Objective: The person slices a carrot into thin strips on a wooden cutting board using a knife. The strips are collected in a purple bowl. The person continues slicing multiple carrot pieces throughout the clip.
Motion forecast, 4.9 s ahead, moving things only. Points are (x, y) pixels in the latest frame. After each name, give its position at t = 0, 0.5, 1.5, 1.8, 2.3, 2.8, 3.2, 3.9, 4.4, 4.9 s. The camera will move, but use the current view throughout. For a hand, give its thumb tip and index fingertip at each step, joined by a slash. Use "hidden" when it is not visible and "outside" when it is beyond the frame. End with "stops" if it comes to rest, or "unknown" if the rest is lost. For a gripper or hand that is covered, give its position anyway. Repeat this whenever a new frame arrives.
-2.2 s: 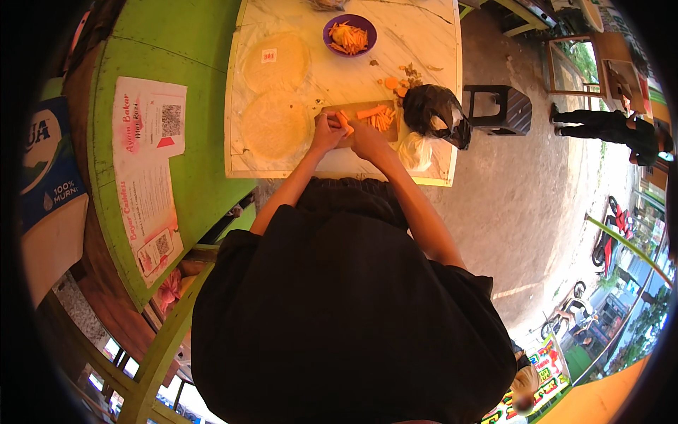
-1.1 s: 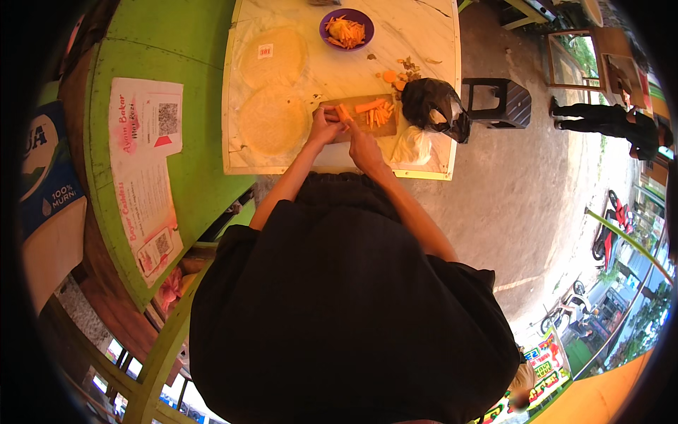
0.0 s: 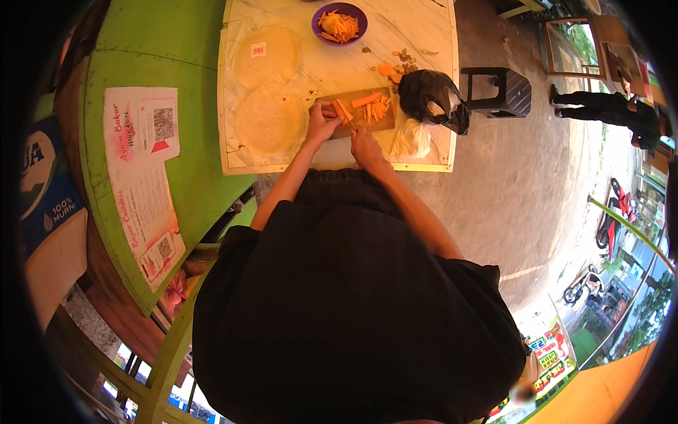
left hand: (342, 117)/(331, 106) (341, 116)/(330, 104) (342, 117)/(331, 105) (342, 117)/(331, 105) (343, 114)/(331, 103) (343, 114)/(331, 104) (340, 112)/(329, 105) (333, 99)/(329, 110) stops

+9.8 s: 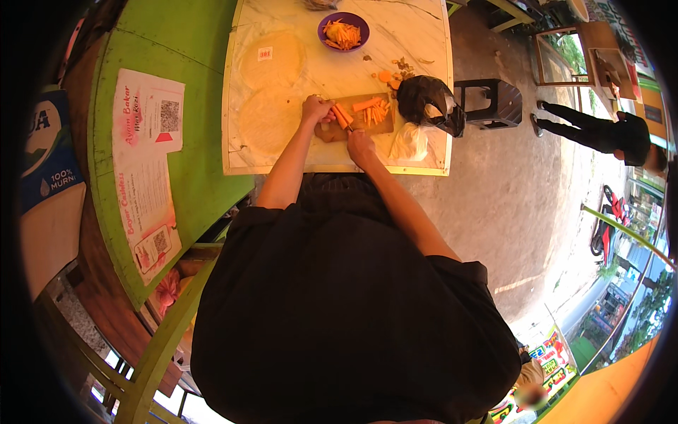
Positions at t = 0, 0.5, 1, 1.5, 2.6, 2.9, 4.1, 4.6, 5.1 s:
thick carrot half: (345, 113) (346, 113) (346, 113) (345, 116) (344, 114) (344, 112) (329, 103) stops
thick carrot half: (339, 118) (340, 117) (340, 119) (340, 121) (337, 115) (338, 112) (325, 105) stops
left hand: (334, 100)/(330, 109) (335, 99)/(330, 107) (340, 108)/(332, 110) (338, 111)/(333, 112) (349, 116)/(336, 120) (350, 115)/(337, 120) (333, 100)/(336, 117) stops
right hand: (344, 134)/(356, 136) (347, 132)/(359, 136) (346, 132)/(357, 137) (349, 133)/(359, 138) (348, 138)/(359, 148) (349, 135)/(358, 145) (342, 130)/(347, 132) (347, 125)/(350, 126) (350, 120)/(352, 122)

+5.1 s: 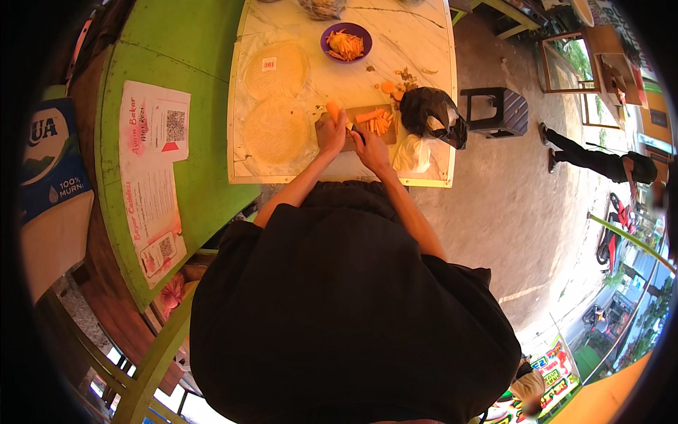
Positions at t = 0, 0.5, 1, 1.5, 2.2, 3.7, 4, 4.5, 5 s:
kitchen knife: (349, 127) (399, 99) (372, 115) (367, 121) (385, 126) (380, 131) (385, 131) (380, 136) (382, 140)
thick carrot half: (334, 111) (341, 126) (328, 122) (330, 112) (346, 117) (339, 99) stops
thick carrot half: (331, 112) (338, 128) (335, 125) (334, 115) (343, 126) stops
left hand: (341, 111)/(343, 130) (345, 124)/(345, 139) (343, 128)/(336, 133) (341, 118)/(324, 113) (352, 131)/(337, 113) (345, 134)/(338, 124) (346, 134)/(341, 133) (346, 134)/(336, 136) (347, 139)/(331, 129)
right hand: (353, 132)/(356, 134) (401, 111)/(401, 117) (372, 122)/(369, 136) (372, 140)/(368, 152) (386, 140)/(379, 150) (381, 151)/(374, 161) (385, 148)/(378, 158) (384, 152)/(382, 162) (388, 159)/(386, 167)

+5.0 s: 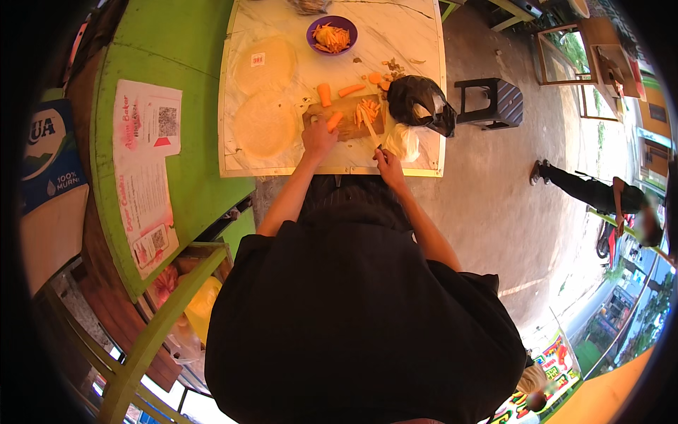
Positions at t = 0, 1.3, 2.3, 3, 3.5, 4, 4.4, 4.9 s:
kitchen knife: (371, 130) (381, 120) (365, 69) (329, 57) (337, 42) (326, 59) (324, 60) (333, 44)
wooden cutting board: (344, 120) (343, 121) (318, 95) (307, 62) (306, 69) stops
thick carrot half: (334, 121) (317, 90) stops
bunch of thin carrot strips: (368, 111) (368, 111) (335, 70) (317, 37) (321, 46) (319, 42) (319, 43) (327, 34)
left hand: (336, 131)/(320, 120) (312, 132)/(302, 115) (292, 115)/(288, 105) (285, 86)/(278, 78) stops
right hand: (377, 149)/(376, 157) (376, 133)/(388, 128) (363, 84)/(369, 82) (344, 64)/(362, 78) (349, 47)/(362, 65) (342, 64)/(361, 80) (341, 67)/(361, 82) (346, 51)/(363, 67)

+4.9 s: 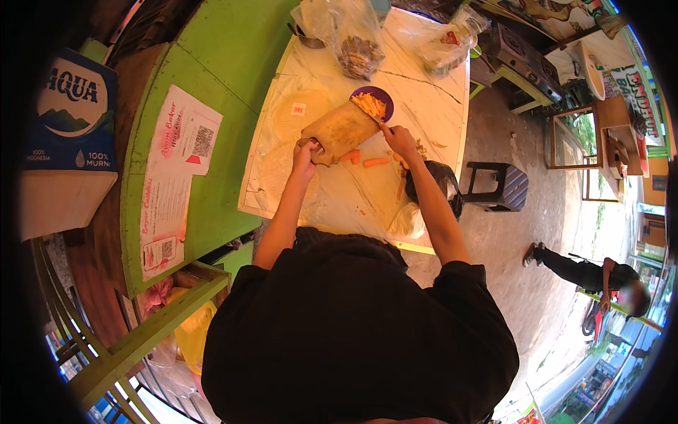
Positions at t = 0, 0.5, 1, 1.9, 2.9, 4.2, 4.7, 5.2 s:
kitchen knife: (370, 113) (379, 131) (387, 125) (393, 187) (393, 203) (389, 204) (393, 200) (392, 197)
wooden cutting board: (340, 131) (337, 141) (340, 155) (361, 192) stops
left hand: (315, 145)/(312, 133) (310, 156)/(309, 144) (312, 171)/(311, 159) (338, 183)/(331, 170) (365, 147)/(359, 136) (372, 142)/(369, 138) (374, 137)/(374, 136) (358, 131)/(358, 124)
right hand: (380, 123)/(390, 141) (387, 143)/(392, 166) (386, 129)/(392, 151) (388, 197)/(396, 196) (388, 211)/(394, 211) (383, 209)/(387, 214) (387, 206)/(390, 211) (386, 203)/(388, 208)

